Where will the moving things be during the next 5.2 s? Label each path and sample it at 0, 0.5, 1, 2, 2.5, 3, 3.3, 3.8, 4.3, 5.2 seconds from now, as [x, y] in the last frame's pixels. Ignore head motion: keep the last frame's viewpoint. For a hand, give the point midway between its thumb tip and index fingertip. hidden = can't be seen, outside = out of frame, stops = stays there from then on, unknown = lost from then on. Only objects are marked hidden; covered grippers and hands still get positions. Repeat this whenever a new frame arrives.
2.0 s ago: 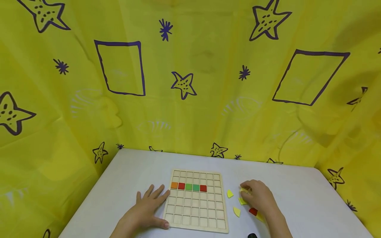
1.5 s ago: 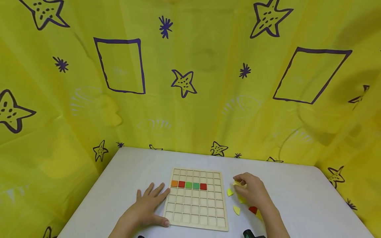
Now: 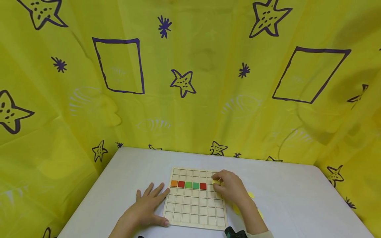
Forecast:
yellow square tile: [215, 182] [211, 184] stops
right hand: [216, 182] [212, 185] [210, 188] [210, 187] [211, 189] [211, 188] [212, 188] [223, 186] [242, 188] [236, 191]

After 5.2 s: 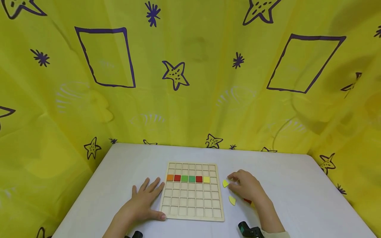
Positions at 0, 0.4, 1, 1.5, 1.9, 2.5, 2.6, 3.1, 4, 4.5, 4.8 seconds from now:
yellow quarter-circle tile: [225, 183] [225, 184] [225, 184] [225, 187] [224, 185] [213, 180] [211, 180] [202, 178] [186, 178] [181, 177] [178, 178]
right hand: [232, 183] [226, 186] [225, 186] [227, 188] [226, 186] [214, 182] [211, 182] [203, 181] [188, 179] [182, 179] [179, 179]

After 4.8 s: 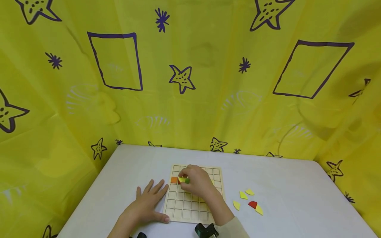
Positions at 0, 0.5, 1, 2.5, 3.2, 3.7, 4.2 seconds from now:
yellow quarter-circle tile: [182, 180] [178, 182] [176, 183] stops
right hand: [183, 181] [180, 183] [179, 184] [177, 185] [202, 183] [223, 183] [234, 186]

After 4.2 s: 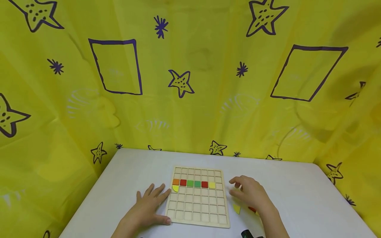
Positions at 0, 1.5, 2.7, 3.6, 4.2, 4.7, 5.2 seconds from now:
yellow quarter-circle tile: [236, 208] [234, 201] [233, 196] [229, 190] [224, 191] [210, 186] [195, 186]
right hand: [233, 189] [236, 202] [237, 198] [232, 193] [228, 194] [213, 189] [198, 189]

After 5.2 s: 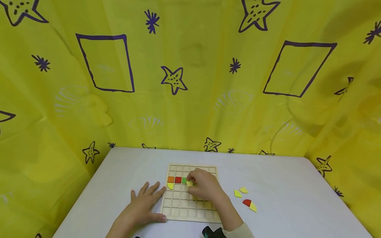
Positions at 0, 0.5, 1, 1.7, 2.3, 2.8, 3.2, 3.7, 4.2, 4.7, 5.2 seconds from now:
yellow quarter-circle tile: [190, 183] [181, 186] stops
right hand: [193, 186] [184, 188] [183, 188] [182, 188] [181, 187] [182, 188] [193, 186] [219, 182] [234, 183] [241, 186] [241, 190]

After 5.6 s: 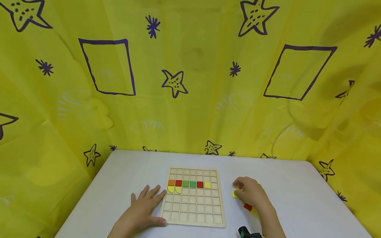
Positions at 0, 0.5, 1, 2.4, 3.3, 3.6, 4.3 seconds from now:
yellow quarter-circle tile: [237, 188] [232, 188] [228, 190] [226, 192] [219, 184] [211, 185] [191, 186]
right hand: [238, 191] [233, 189] [230, 191] [230, 194] [221, 186] unknown

